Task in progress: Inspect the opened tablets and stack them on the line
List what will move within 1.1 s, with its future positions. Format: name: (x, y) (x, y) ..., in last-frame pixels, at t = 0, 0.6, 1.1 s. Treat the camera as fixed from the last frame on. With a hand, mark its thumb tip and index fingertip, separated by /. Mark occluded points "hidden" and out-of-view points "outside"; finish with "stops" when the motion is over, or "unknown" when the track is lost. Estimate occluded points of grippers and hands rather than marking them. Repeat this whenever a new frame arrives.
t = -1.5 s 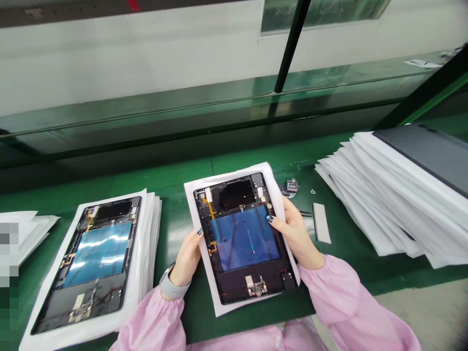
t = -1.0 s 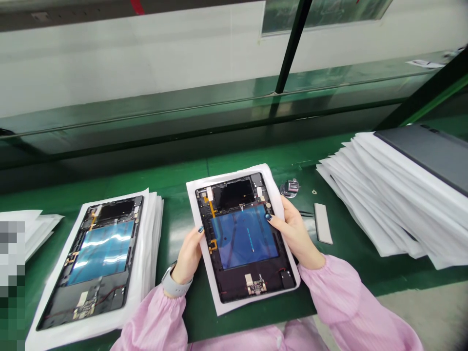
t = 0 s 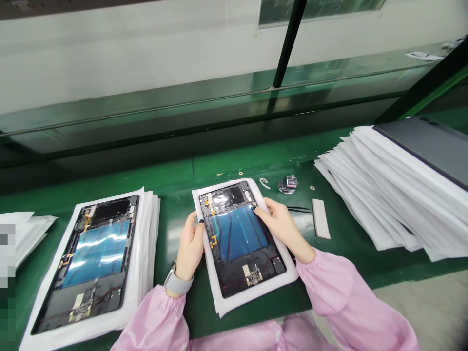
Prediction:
right hand: (256, 208)/(254, 212) (254, 209)/(252, 205) (256, 209)/(247, 185)

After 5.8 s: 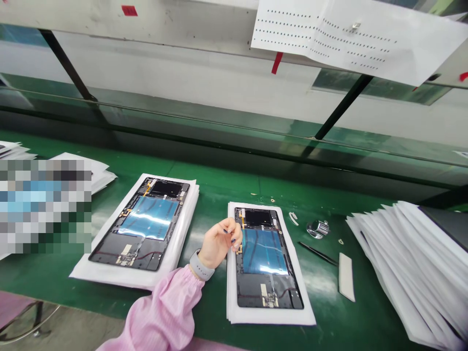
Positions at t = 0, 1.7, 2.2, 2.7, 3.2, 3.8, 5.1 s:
opened tablet on white foam sheet: (450, 229) (302, 221) (265, 225) (286, 241) (293, 248) (279, 247) (281, 246)
left hand: (229, 233)/(227, 234) (225, 231)/(257, 232) (240, 229)/(234, 223) (246, 244)/(242, 239) (242, 234)/(244, 235) (243, 234)/(244, 233) (234, 232)/(246, 234)

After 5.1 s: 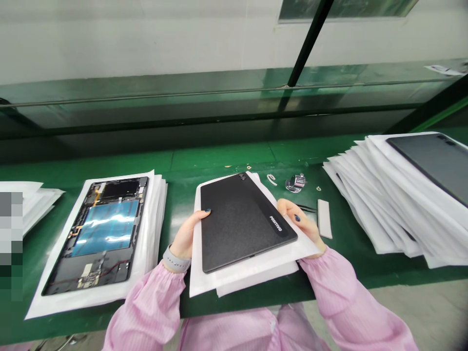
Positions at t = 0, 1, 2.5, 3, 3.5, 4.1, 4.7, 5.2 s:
opened tablet on white foam sheet: (244, 220) (255, 240) (251, 230) (256, 246) (239, 231) (245, 246) (245, 246) (236, 246)
left hand: (208, 214)/(218, 214) (237, 228)/(238, 216) unknown
right hand: (292, 217)/(284, 217) (268, 225)/(253, 199) (287, 226)/(282, 212) (280, 227)/(279, 221) (292, 247)/(270, 226) (298, 240)/(271, 210) (297, 233)/(269, 211) (285, 192)/(272, 195)

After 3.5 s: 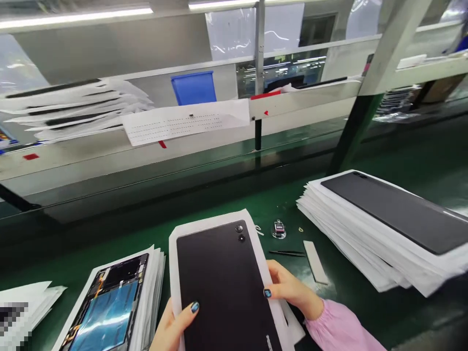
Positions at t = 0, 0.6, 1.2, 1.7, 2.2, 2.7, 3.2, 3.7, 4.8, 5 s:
opened tablet on white foam sheet: (223, 291) (233, 309) (233, 308) (228, 313) (213, 272) (216, 259) (211, 269) (217, 275) (227, 285) (227, 285)
left hand: (192, 302)/(195, 289) (205, 309)/(206, 289) (204, 308)/(206, 295) (208, 296)/(209, 291) (195, 275)/(194, 277) (202, 275)/(207, 262) (184, 269)/(206, 268) (196, 284)/(195, 285) (197, 277)/(211, 279) (199, 279)/(215, 280)
right hand: (264, 296)/(251, 280) (266, 287)/(247, 263) (265, 281)/(247, 265) (261, 243)/(255, 248) (244, 276)/(269, 282) (244, 270)/(239, 247) (238, 301)/(217, 308) (251, 260)/(246, 251) (248, 265)/(248, 239) (246, 266)/(243, 260)

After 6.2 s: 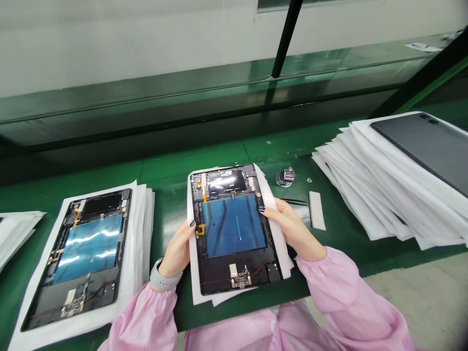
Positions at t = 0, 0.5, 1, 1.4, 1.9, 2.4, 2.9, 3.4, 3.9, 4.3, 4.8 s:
opened tablet on white foam sheet: (234, 227) (233, 235) (233, 237) (235, 235) stops
left hand: (198, 221)/(206, 215) (193, 222)/(201, 216) (191, 225)/(195, 217) (193, 227)/(198, 218) (192, 228)/(197, 220) (194, 229)/(200, 225) (194, 231)/(201, 230) (195, 231)/(202, 229) (196, 227)/(205, 226) (198, 223)/(199, 202) (195, 223)/(186, 200)
right hand: (257, 209)/(251, 207) (256, 212)/(250, 198) (257, 214)/(251, 201) (260, 216)/(254, 205) (265, 220)/(258, 206) (264, 219)/(256, 205) (263, 218)/(256, 207) (262, 214)/(256, 205) (257, 209)/(252, 203) (255, 204)/(254, 180) (254, 208)/(255, 177)

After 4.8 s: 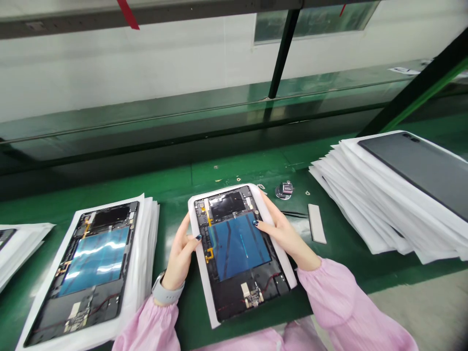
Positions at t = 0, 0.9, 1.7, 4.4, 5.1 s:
opened tablet on white foam sheet: (238, 248) (234, 250) (227, 331) stops
opened tablet on white foam sheet: (420, 171) (420, 171) (420, 171) (223, 218) (229, 230)
left hand: (199, 235)/(190, 212) (200, 225)/(193, 208) (199, 224)/(195, 210) (173, 258)/(217, 243) (200, 228)/(203, 229)
right hand: (255, 220)/(255, 190) (253, 217)/(250, 210) (284, 195)/(284, 183) (270, 235)/(256, 206) (256, 206)/(246, 213)

